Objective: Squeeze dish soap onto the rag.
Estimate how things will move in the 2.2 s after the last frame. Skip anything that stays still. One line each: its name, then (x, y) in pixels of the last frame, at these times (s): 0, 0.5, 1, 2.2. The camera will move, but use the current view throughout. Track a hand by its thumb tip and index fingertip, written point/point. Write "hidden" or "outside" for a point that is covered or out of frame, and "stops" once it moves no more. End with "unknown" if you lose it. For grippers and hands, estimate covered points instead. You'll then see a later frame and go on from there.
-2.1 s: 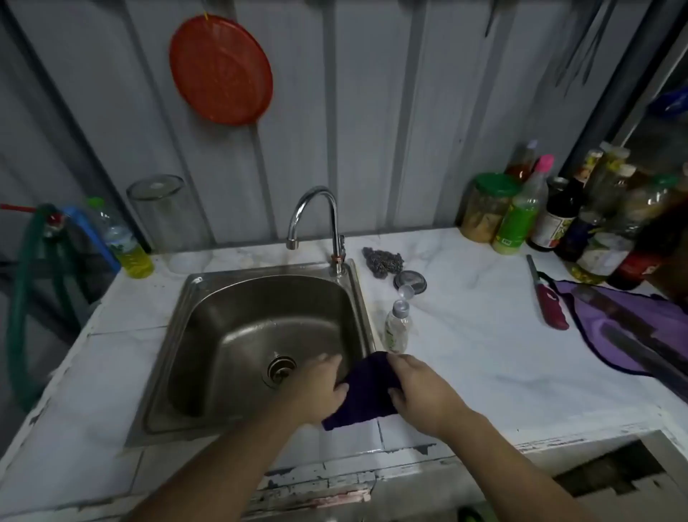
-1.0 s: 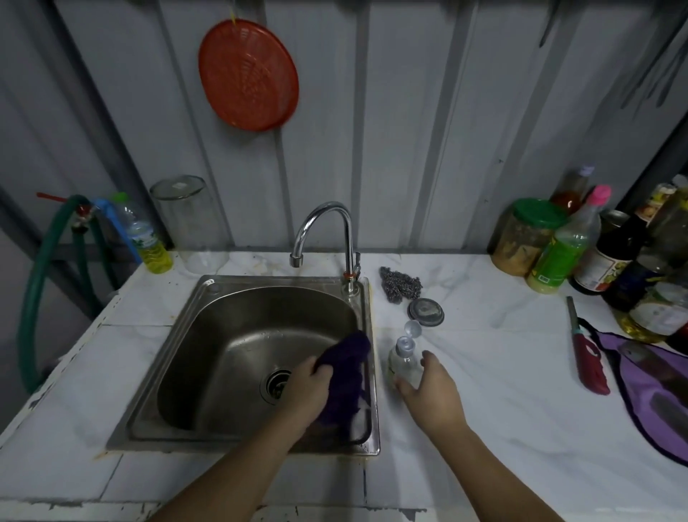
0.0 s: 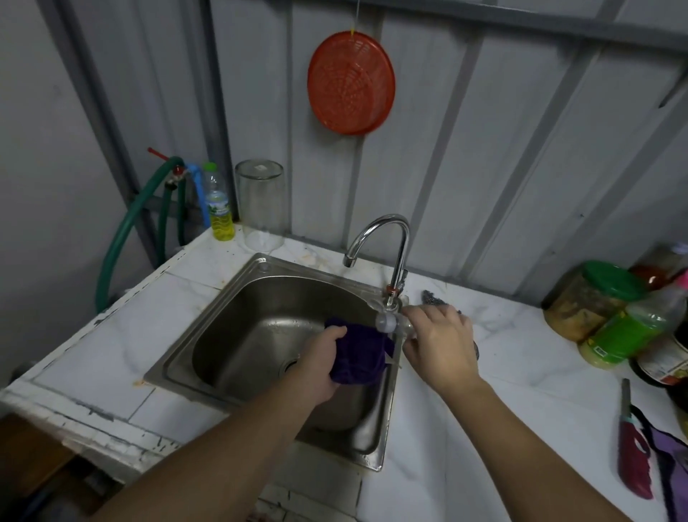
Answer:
dark purple rag: (360, 352) (347, 348) (343, 345) (338, 344)
small clear flip-cap dish soap bottle: (406, 325) (375, 305) (370, 297) (382, 299)
left hand: (352, 333)/(353, 335) (336, 328)/(348, 328) (332, 324)/(341, 326) (329, 321)/(337, 326)
right hand: (414, 346)/(409, 322) (389, 313)/(377, 294) (382, 298)/(372, 284) (393, 314)/(381, 284)

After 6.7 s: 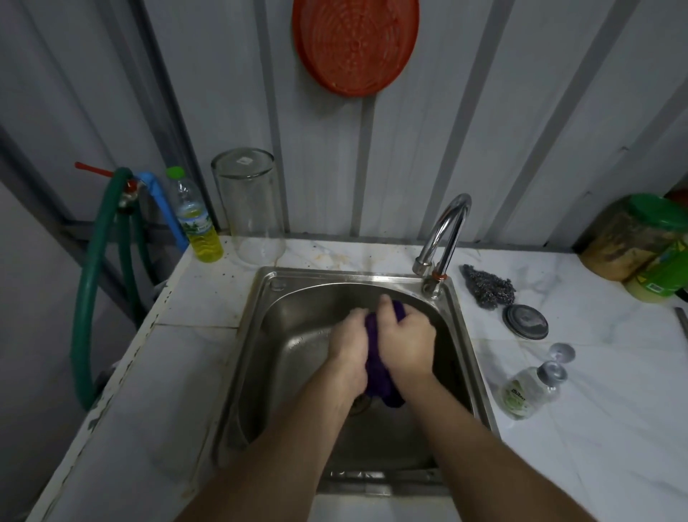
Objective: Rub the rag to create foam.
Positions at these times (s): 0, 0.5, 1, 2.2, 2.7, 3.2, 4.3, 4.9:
dark purple rag: (377, 357) (382, 361) (382, 365) (381, 360) (375, 357) (361, 336) (359, 355) (382, 360)
right hand: (383, 294)/(377, 325) (391, 295)/(382, 324) (395, 301)/(389, 328) (395, 300)/(388, 330) (389, 304)/(383, 334) (368, 314)/(370, 349) (367, 313)/(366, 345) (405, 303)/(391, 330)

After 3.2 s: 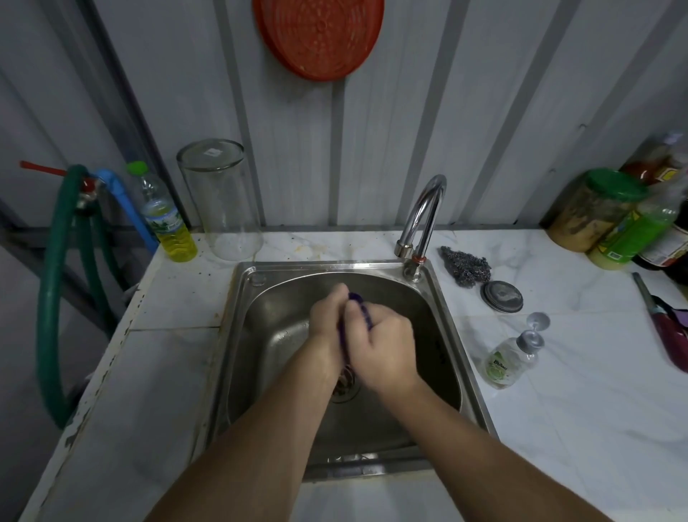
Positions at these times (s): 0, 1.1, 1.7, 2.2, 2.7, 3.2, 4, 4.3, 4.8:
dark purple rag: (348, 323) (348, 342) (370, 345) (371, 343) (364, 329) (356, 330) (368, 336) (377, 338) (399, 337)
left hand: (348, 294)/(346, 312) (346, 299)/(353, 320) (363, 305)/(369, 314) (359, 303)/(371, 314) (351, 281)/(375, 299) (340, 276)/(358, 301) (349, 285)/(369, 300) (360, 278)/(391, 304) (394, 311)/(402, 315)
right hand: (354, 300)/(359, 334) (353, 299)/(354, 332) (389, 287)/(377, 315) (383, 280)/(373, 310) (368, 280)/(349, 308) (372, 294)/(367, 318) (387, 285)/(382, 315) (395, 280)/(390, 310) (408, 276)/(411, 297)

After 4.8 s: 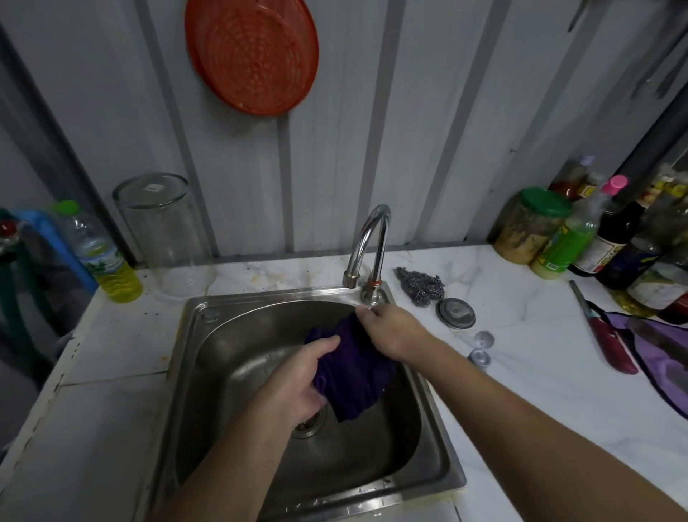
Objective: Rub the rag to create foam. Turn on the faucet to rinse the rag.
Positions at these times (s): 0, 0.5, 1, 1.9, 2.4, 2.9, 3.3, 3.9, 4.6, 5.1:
dark purple rag: (353, 368) (353, 331) (359, 316) (350, 323) (342, 340) (337, 343) (344, 345) (346, 329) (313, 315) (342, 326)
left hand: (345, 343)/(355, 345) (342, 301)/(344, 303) (350, 286)/(352, 284) (336, 298)/(344, 298) (333, 313)/(342, 316) (324, 315)/(344, 321) (335, 317)/(349, 324) (343, 299)/(336, 307) (326, 294)/(344, 307) (333, 310)/(346, 308)
right hand: (358, 306)/(364, 325) (427, 268)/(402, 243) (407, 269)/(372, 247) (419, 276)/(392, 266) (419, 275)/(408, 276) (321, 340)/(330, 309) (335, 308)/(331, 323) (340, 334)/(356, 308) (354, 299)/(341, 313) (336, 326)/(337, 305)

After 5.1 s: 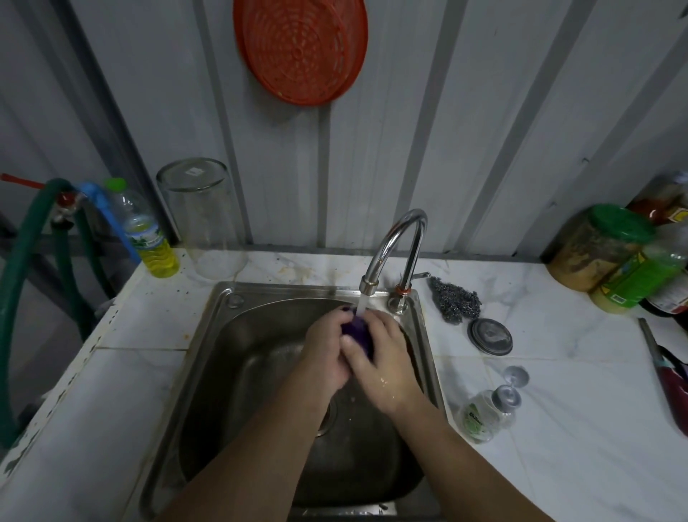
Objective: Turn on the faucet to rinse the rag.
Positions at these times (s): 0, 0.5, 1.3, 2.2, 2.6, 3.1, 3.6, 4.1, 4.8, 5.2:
dark purple rag: (357, 335) (357, 348) (359, 358) (351, 353) (358, 347) (339, 344) (334, 341) (341, 345) (361, 331) (343, 342)
left hand: (349, 316)/(364, 315) (326, 296)/(338, 308) (357, 310)/(371, 322) (343, 302)/(357, 317) (353, 301)/(370, 311) (338, 300)/(354, 311) (334, 299)/(344, 314) (332, 294)/(347, 307) (336, 325)/(351, 329) (346, 302)/(362, 330)
right hand: (349, 334)/(355, 311) (376, 341)/(363, 324) (356, 298)/(353, 321) (368, 302)/(358, 326) (367, 291)/(361, 308) (345, 291)/(339, 312) (340, 298)/(335, 327) (356, 299)/(344, 323) (375, 301)/(370, 297) (320, 351)/(329, 348)

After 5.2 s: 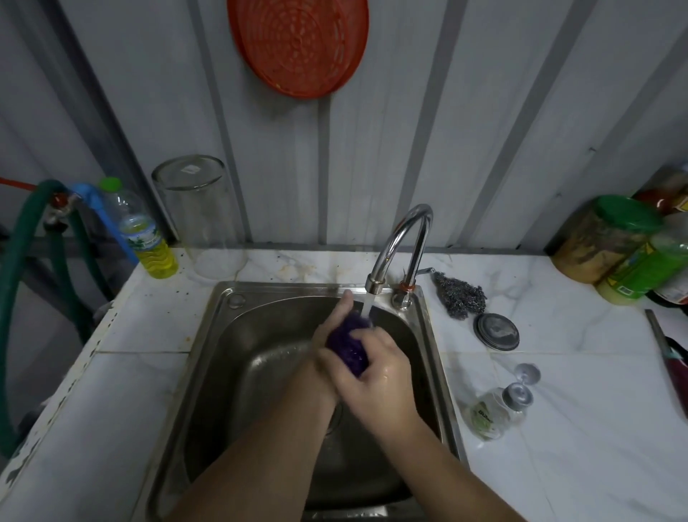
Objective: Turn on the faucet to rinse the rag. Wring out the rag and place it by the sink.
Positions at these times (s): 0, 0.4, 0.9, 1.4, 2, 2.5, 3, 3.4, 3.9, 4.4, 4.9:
dark purple rag: (349, 342) (368, 345) (368, 343) (366, 346) (359, 337) (358, 340) (361, 347) (367, 339) (372, 333) (361, 342) (356, 381)
left hand: (350, 301)/(368, 330) (367, 302)/(377, 311) (371, 306)/(381, 308) (350, 290)/(362, 310) (339, 295)/(342, 305) (369, 316)/(374, 327) (358, 314)/(358, 318) (364, 306)/(362, 309) (368, 305)/(372, 308) (365, 332)/(357, 316) (359, 349)/(374, 353)
right hand: (327, 353)/(335, 350) (371, 302)/(362, 317) (372, 295)/(369, 301) (377, 296)/(368, 300) (382, 298)/(378, 319) (355, 363)/(345, 333) (467, 276)/(455, 277) (444, 281)/(452, 289) (431, 271)/(426, 274) (431, 283)/(430, 288) (345, 328)/(340, 332)

